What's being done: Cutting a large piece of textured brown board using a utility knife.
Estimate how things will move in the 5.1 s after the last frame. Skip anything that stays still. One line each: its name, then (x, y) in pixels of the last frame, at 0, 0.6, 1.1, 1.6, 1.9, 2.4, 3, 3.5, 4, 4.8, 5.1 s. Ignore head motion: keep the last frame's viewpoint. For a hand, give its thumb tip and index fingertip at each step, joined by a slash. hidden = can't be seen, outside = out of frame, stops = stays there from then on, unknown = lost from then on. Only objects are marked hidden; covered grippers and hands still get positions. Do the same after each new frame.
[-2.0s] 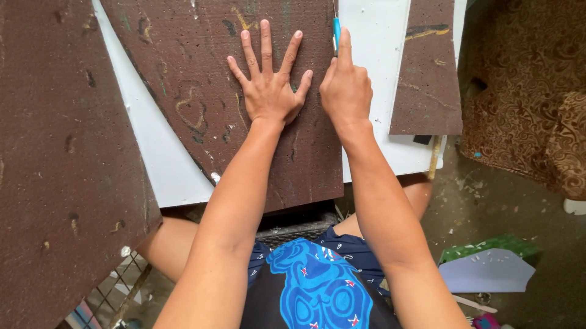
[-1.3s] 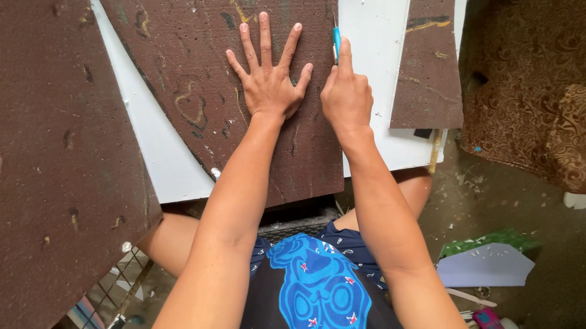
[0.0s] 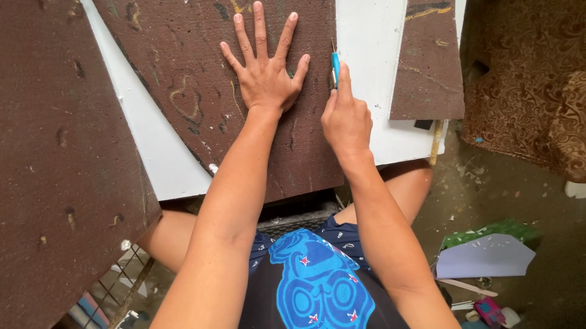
blue utility knife: (335, 67) (335, 80) (336, 91) (336, 92) (337, 92) (330, 64) (329, 68) (331, 68) (330, 64) (331, 75) (332, 81)
textured brown board with curved edge: (248, 49) (249, 49) (249, 49) (249, 46) (252, 51) (244, 37) (219, 16) stops
left hand: (308, 55)/(293, 14) (309, 56)/(293, 15) (308, 54)/(293, 15) (306, 44)/(293, 5) (220, 47)/(174, 26) (207, 34)/(167, 7) (302, 72)/(277, 32) (306, 70)/(288, 29) stops
right hand: (334, 94)/(345, 63) (334, 107)/(346, 78) (334, 117)/(345, 88) (337, 118)/(343, 82) (337, 117)/(342, 82) (331, 94)/(336, 57) (328, 97)/(333, 58) (329, 99)/(336, 61) (329, 96)/(335, 57) (331, 106)/(338, 68) (332, 112)/(338, 76)

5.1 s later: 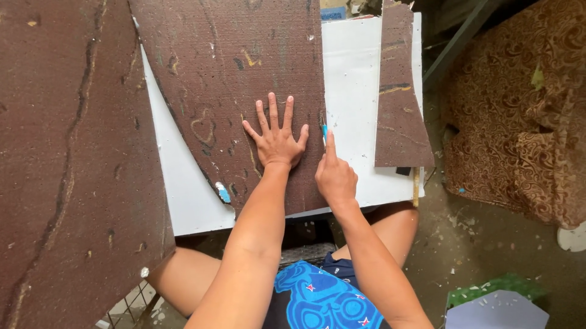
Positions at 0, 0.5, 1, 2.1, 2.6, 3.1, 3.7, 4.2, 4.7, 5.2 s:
blue utility knife: (325, 134) (326, 142) (326, 149) (328, 162) (329, 168) (330, 181) (331, 187) (331, 186) (332, 194) (333, 212)
right hand: (325, 158)/(330, 130) (326, 165)/(331, 138) (326, 172)/(331, 146) (328, 186)/(333, 159) (329, 192)/(334, 166) (331, 206)/(336, 178) (332, 210)/(337, 184) (334, 210)/(337, 183) (334, 220)/(339, 192) (334, 237)/(340, 208)

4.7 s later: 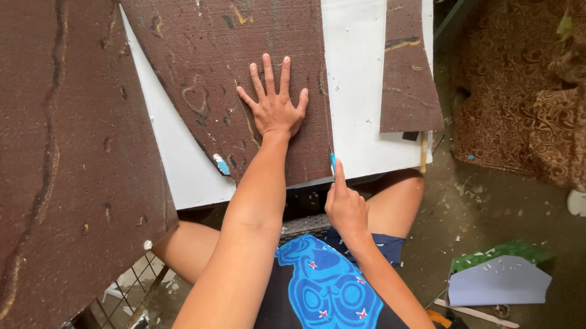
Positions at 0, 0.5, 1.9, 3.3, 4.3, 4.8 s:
blue utility knife: (332, 164) (334, 182) (325, 47) (318, 36) (344, 214) (344, 127)
left hand: (306, 89)/(286, 58) (306, 90)/(286, 59) (304, 91)/(284, 59) (302, 90)/(282, 58) (304, 89)/(284, 58) (262, 92)/(235, 64)
right hand: (335, 190)/(340, 161) (336, 207)/(342, 178) (324, 69)/(333, 39) (318, 61)/(325, 31) (343, 227)/(349, 199) (343, 143)/(340, 140)

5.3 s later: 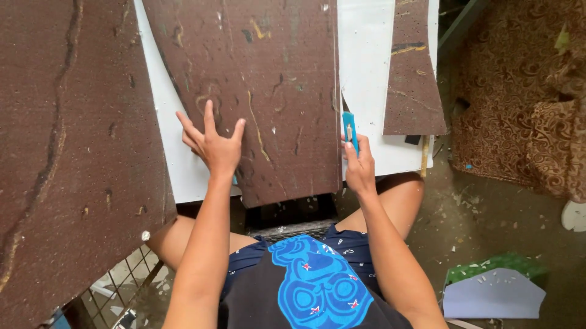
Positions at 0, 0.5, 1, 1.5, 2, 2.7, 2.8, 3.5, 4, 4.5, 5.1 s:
blue utility knife: (350, 130) (360, 153) (351, 23) (343, 5) (342, 2) outside (340, 1) (341, 13) (341, 32) (341, 50) (342, 80)
textured brown board with curved edge: (255, 68) (261, 95) stops
left hand: (241, 124)/(210, 104) (249, 141)/(226, 124) (320, 81)/(310, 48) stops
right hand: (350, 141)/(344, 138) (361, 163)/(358, 161) (346, 47)/(358, 18) (341, 28)/outside (339, 28)/outside (339, 28)/outside (339, 28)/outside (338, 41)/(349, 11) (339, 59)/(347, 32) (339, 74)/(348, 48) (342, 104)/(349, 80)

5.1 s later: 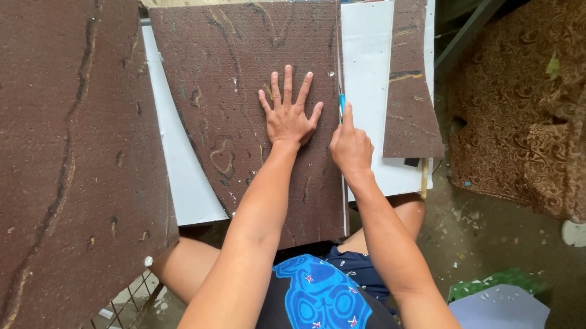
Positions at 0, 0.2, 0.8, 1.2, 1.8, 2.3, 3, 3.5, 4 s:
blue utility knife: (342, 105) (342, 125) (342, 31) (340, 32) (340, 31) (346, 127) (356, 137) (400, 117) (353, 83)
long thin white and brown strip: hidden hidden hidden hidden hidden (352, 116) (351, 118) (397, 102) (396, 84)
right hand: (342, 129)/(348, 105) (343, 146)/(349, 122) (337, 54)/(349, 24) (339, 54)/(349, 25) (340, 55)/(348, 28) (343, 141)/(350, 119) (349, 152)/(359, 148) (388, 130)/(402, 130) (343, 99)/(346, 108)

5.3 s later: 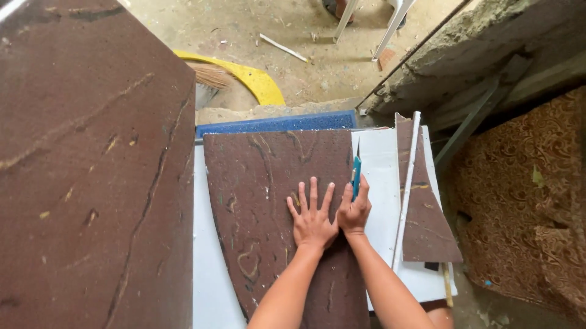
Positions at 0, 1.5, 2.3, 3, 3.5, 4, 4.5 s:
blue utility knife: (356, 174) (358, 165) (356, 157) stops
right hand: (352, 186)/(358, 175) (356, 182)/(363, 160) (354, 176)/(360, 155) stops

